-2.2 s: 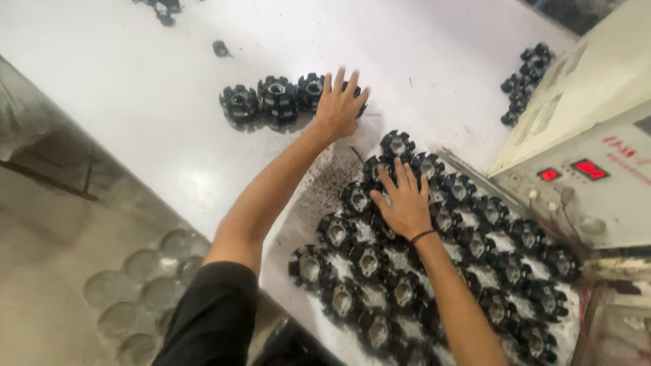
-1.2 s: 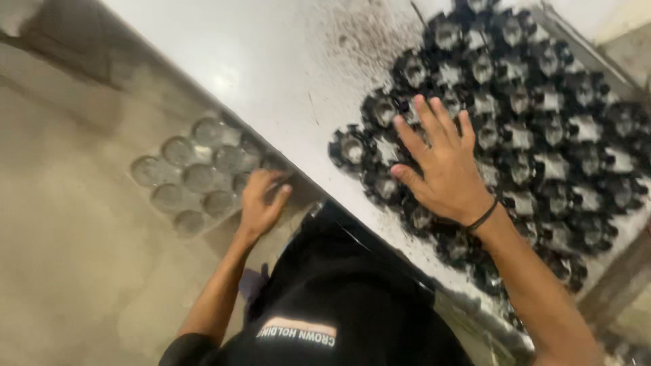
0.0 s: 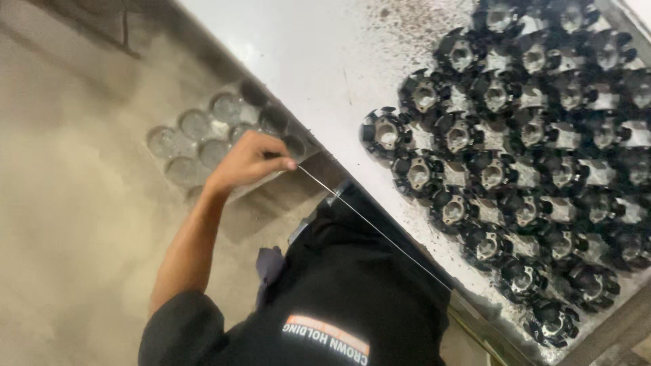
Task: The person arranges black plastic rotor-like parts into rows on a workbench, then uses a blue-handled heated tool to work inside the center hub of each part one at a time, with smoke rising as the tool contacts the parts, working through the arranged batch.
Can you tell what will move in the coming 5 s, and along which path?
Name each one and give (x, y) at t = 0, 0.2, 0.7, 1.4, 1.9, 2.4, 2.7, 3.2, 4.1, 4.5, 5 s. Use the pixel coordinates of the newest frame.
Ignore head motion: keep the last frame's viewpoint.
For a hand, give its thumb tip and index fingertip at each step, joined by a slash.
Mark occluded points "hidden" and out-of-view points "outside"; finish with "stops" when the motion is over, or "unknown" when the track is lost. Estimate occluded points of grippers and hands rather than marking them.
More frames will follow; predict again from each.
thin solder wire: (368, 223) (411, 280) outside (461, 320) (475, 320) hidden hidden hidden (469, 273) hidden hidden
left hand: (294, 172)/(289, 167) (345, 240)/(351, 230) outside/(445, 362) outside outside outside outside (515, 316)/(551, 324) (507, 323)/(532, 326) (585, 307)/(615, 310) (544, 294)/(570, 290)
right hand: (516, 342)/(522, 333) (476, 324)/(481, 314) outside outside outside outside outside outside outside outside outside

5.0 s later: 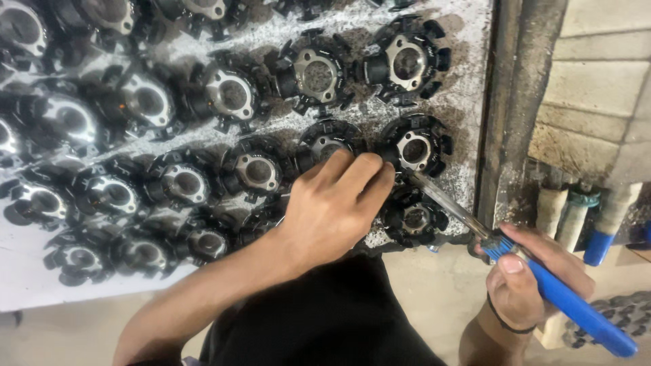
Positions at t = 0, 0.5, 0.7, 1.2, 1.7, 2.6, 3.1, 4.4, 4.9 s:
blue-handled soldering iron: (517, 260) (515, 261) (508, 267) (529, 259) (539, 260) (524, 168) (549, 149) (602, 10) outside
thin solder wire: hidden hidden hidden hidden hidden (248, 229) hidden (210, 227) (230, 186)
left hand: (367, 194)/(383, 167) (377, 199)/(387, 176) (385, 193)/(394, 177) (346, 198)/(364, 171) (358, 191)/(369, 166) (375, 101)/(385, 90) (358, 119)/(380, 77) (340, 21)/outside outside
right hand: (515, 261)/(516, 233) (505, 262)/(515, 230) (494, 264)/(514, 240) (516, 252)/(529, 230) (548, 259)/(556, 243) (531, 161)/(535, 142) (542, 142)/(551, 118) outside outside

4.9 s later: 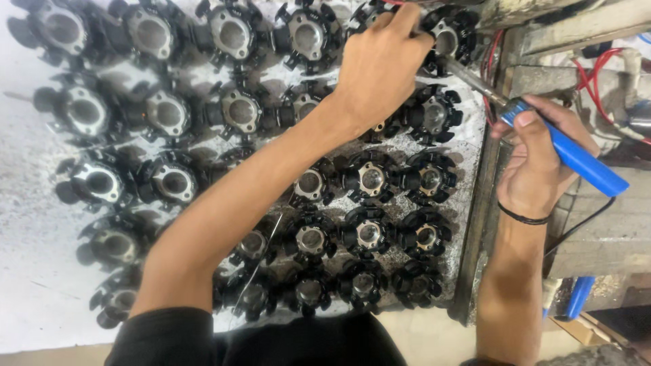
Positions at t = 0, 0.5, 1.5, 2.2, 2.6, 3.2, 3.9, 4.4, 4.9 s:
blue-handled soldering iron: (533, 124) (555, 86) (488, 92) (475, 160) (465, 180) (479, 155) (453, 249) (462, 248) (443, 305)
thin solder wire: (267, 244) (275, 244) (247, 268) (234, 256) (234, 276) (240, 266) hidden hidden hidden
left hand: (402, 56)/(418, 48) (417, 61)/(433, 50) (349, 57)/(367, 41) (327, 99)/(342, 85) (338, 123)/(351, 114) (348, 118)/(362, 107) (333, 188)/(348, 178) (345, 192)/(361, 178) (320, 251)/(342, 234)
right hand: (529, 115)/(528, 103) (545, 69)/(548, 67) (473, 76)/(474, 63) (479, 145)/(478, 133) (460, 175)/(460, 157) (456, 139)/(459, 125) (443, 244)/(447, 226) (438, 232)/(447, 217) (437, 304)/(445, 282)

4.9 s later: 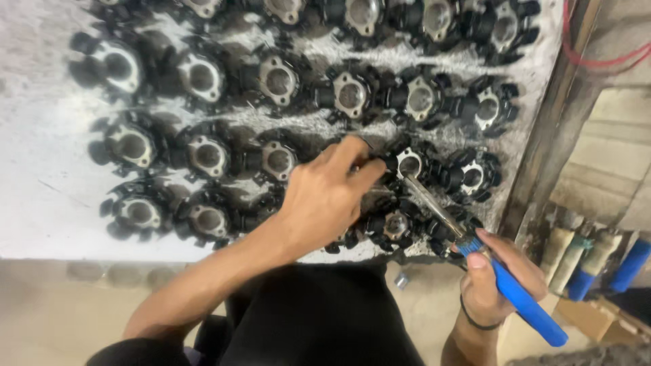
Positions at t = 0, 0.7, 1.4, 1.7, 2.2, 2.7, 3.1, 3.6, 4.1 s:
blue-handled soldering iron: (482, 257) (473, 280) (506, 280) (460, 319) (455, 329) (492, 332) (411, 317) (392, 327) (450, 269)
thin solder wire: hidden (278, 223) (278, 234) (278, 239) (278, 247) hidden hidden hidden (199, 253)
left hand: (354, 182)/(382, 162) (372, 197)/(387, 180) (355, 195)/(366, 178) (343, 237)/(365, 220) (361, 253)/(371, 237) (317, 246)/(339, 229) (292, 249)/(312, 231) (315, 254)/(328, 234) (300, 225)/(308, 201)
right hand: (478, 254)/(485, 234) (460, 273)/(479, 250) (499, 277)/(507, 257) (460, 317)/(470, 300) (444, 316)/(459, 298) (476, 322)/(482, 301) (404, 313)/(416, 289) (384, 318)/(399, 297) (450, 276)/(458, 253)

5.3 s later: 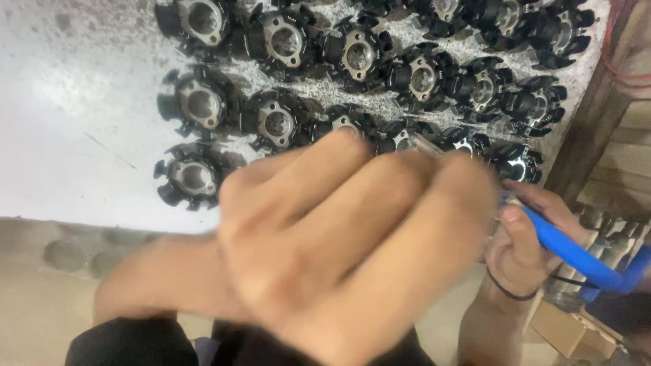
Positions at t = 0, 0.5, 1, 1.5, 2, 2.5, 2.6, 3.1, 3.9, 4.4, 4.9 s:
blue-handled soldering iron: (519, 213) (506, 175) (533, 142) (540, 103) (548, 88) (567, 63) (574, 54) (579, 10) outside outside outside
thin solder wire: hidden hidden (257, 231) (258, 210) (258, 190) (265, 184) (262, 193) (281, 137) (284, 137) stops
left hand: (399, 166)/(426, 140) (386, 104)/(391, 96) (388, 101)/(407, 87) unknown
right hand: (512, 209)/(520, 188) (502, 173)/(507, 156) (511, 131)/(519, 117) (540, 103)/(543, 87) (540, 88)/(543, 71) (550, 48)/(556, 33) (556, 37)/(560, 23) (580, 4)/outside outside outside outside

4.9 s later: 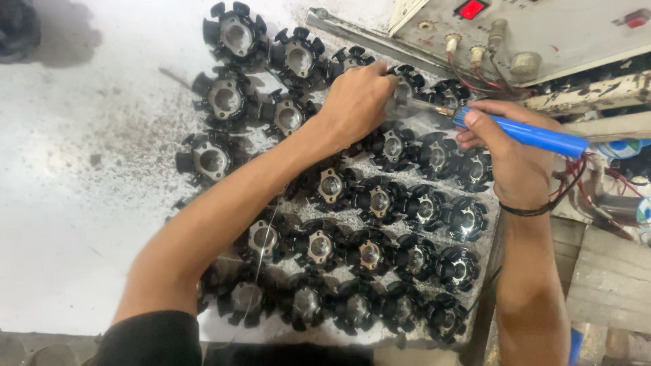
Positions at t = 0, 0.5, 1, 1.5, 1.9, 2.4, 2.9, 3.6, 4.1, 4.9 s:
blue-handled soldering iron: (490, 124) (441, 129) (440, 122) (441, 96) (428, 180) (426, 173) (449, 171) (409, 243) (416, 234) (405, 310)
thin solder wire: (267, 234) (251, 214) (261, 213) (261, 219) (217, 276) (230, 278) (223, 301) (221, 305) (225, 308) (308, 273)
left hand: (385, 95)/(387, 88) (325, 83)/(336, 76) (334, 96)/(338, 81) (341, 80)/(345, 64) (311, 130)/(319, 126) (325, 140)/(332, 131) (321, 131)/(330, 122) (305, 187)/(314, 181) (315, 194)/(328, 179) (286, 266)/(299, 242)
right hand: (480, 119)/(477, 108) (435, 123)/(436, 107) (427, 115)/(426, 99) (428, 84)/(426, 82) (419, 174)/(421, 156) (413, 163)/(413, 150) (435, 163)/(431, 152) (397, 238)/(403, 217) (403, 220)/(402, 210) (397, 308)/(407, 286)

